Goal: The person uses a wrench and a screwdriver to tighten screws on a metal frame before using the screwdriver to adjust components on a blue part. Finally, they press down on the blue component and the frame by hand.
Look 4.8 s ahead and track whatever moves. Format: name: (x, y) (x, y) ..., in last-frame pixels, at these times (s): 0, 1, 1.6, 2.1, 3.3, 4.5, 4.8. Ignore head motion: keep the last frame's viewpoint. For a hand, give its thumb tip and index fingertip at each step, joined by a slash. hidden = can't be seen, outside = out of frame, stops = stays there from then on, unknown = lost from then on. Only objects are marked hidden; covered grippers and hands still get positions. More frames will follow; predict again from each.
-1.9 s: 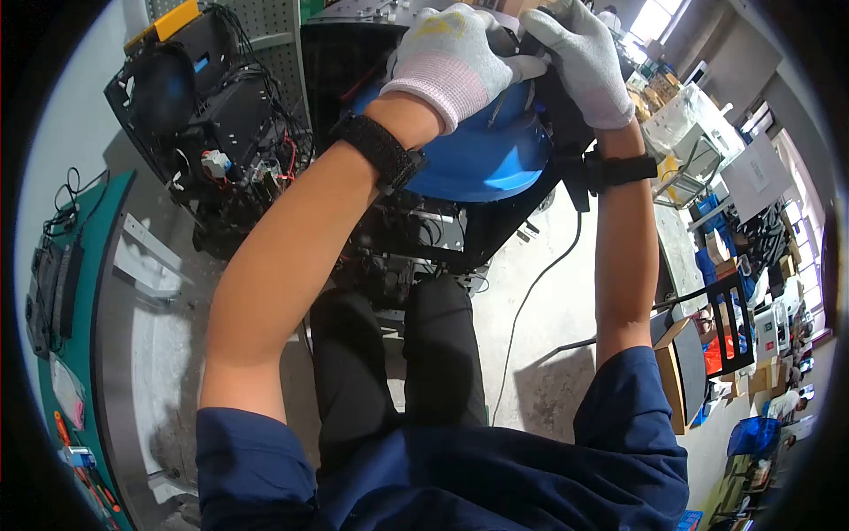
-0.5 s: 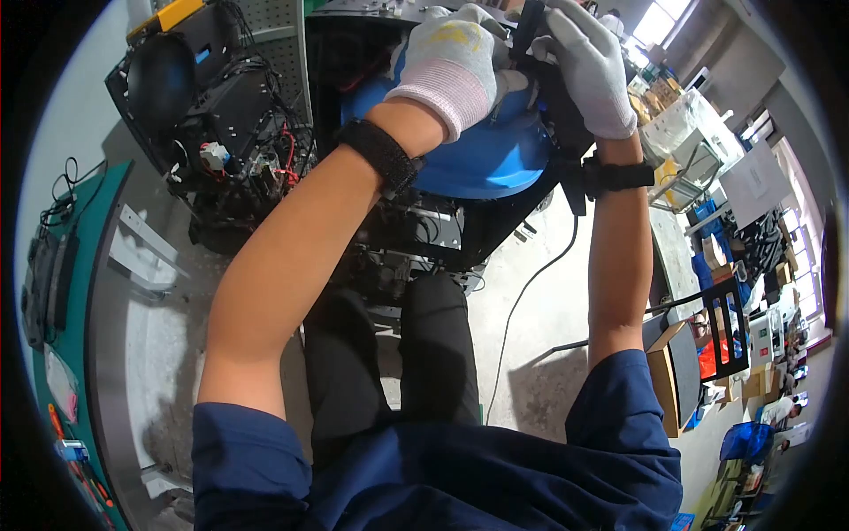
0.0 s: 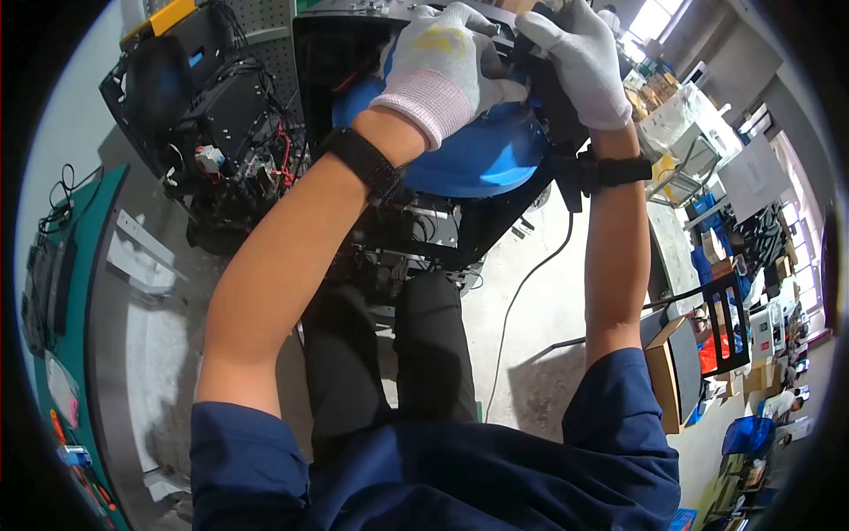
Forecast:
black-handled screwdriver: (527, 36) (520, 40) (519, 39) (517, 42) stops
left hand: (508, 90)/(482, 62) (509, 80)/(484, 67) (507, 82)/(483, 67) (508, 83)/(490, 66) (498, 75)/(481, 62) (507, 80)/(480, 58) (504, 77)/(477, 38)
right hand: (522, 12)/outside (519, 14)/outside (528, 16)/outside (547, 6)/outside (532, 12)/outside (522, 10)/outside (512, 19)/(505, 6)

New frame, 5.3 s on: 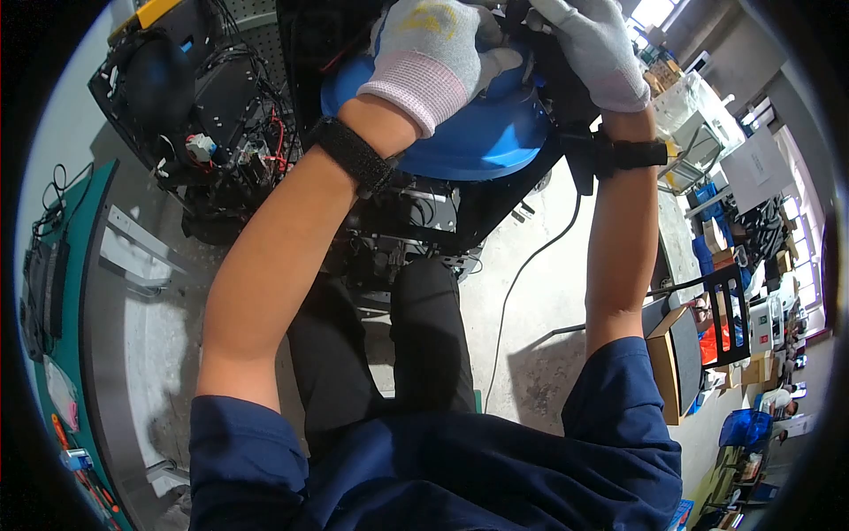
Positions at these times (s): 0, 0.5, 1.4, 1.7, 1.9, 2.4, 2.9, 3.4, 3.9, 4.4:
left hand: (508, 53)/(482, 40) (501, 52)/(480, 16) (499, 49)/(479, 11) (504, 56)/(481, 37) (509, 55)/(486, 34) (506, 53)/(481, 40) (507, 59)/(483, 37) (499, 60)/(475, 44) (508, 61)/(484, 24) (496, 58)/(475, 41)

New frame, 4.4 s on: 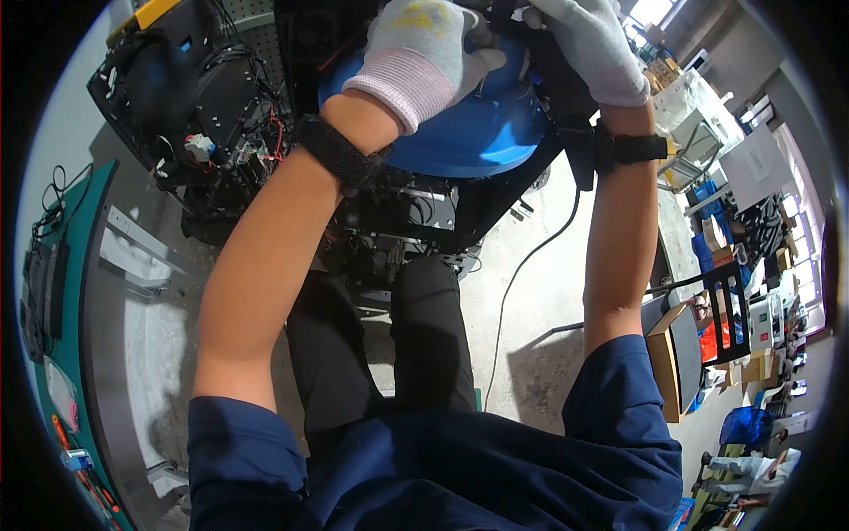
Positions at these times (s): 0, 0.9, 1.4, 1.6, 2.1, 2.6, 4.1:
black-handled screwdriver: (503, 12) (504, 19) (508, 17) (505, 22) (503, 9) (507, 15) outside
small metal wrench: hidden hidden (493, 10) (492, 10) (488, 11) (491, 9) outside
left hand: (491, 55)/(471, 38) (493, 59)/(475, 41) (495, 58)/(472, 31) (501, 63)/(476, 23) (489, 57)/(468, 44) (489, 57)/(468, 37) outside
right hand: outside outside outside outside outside outside (508, 1)/(515, 2)

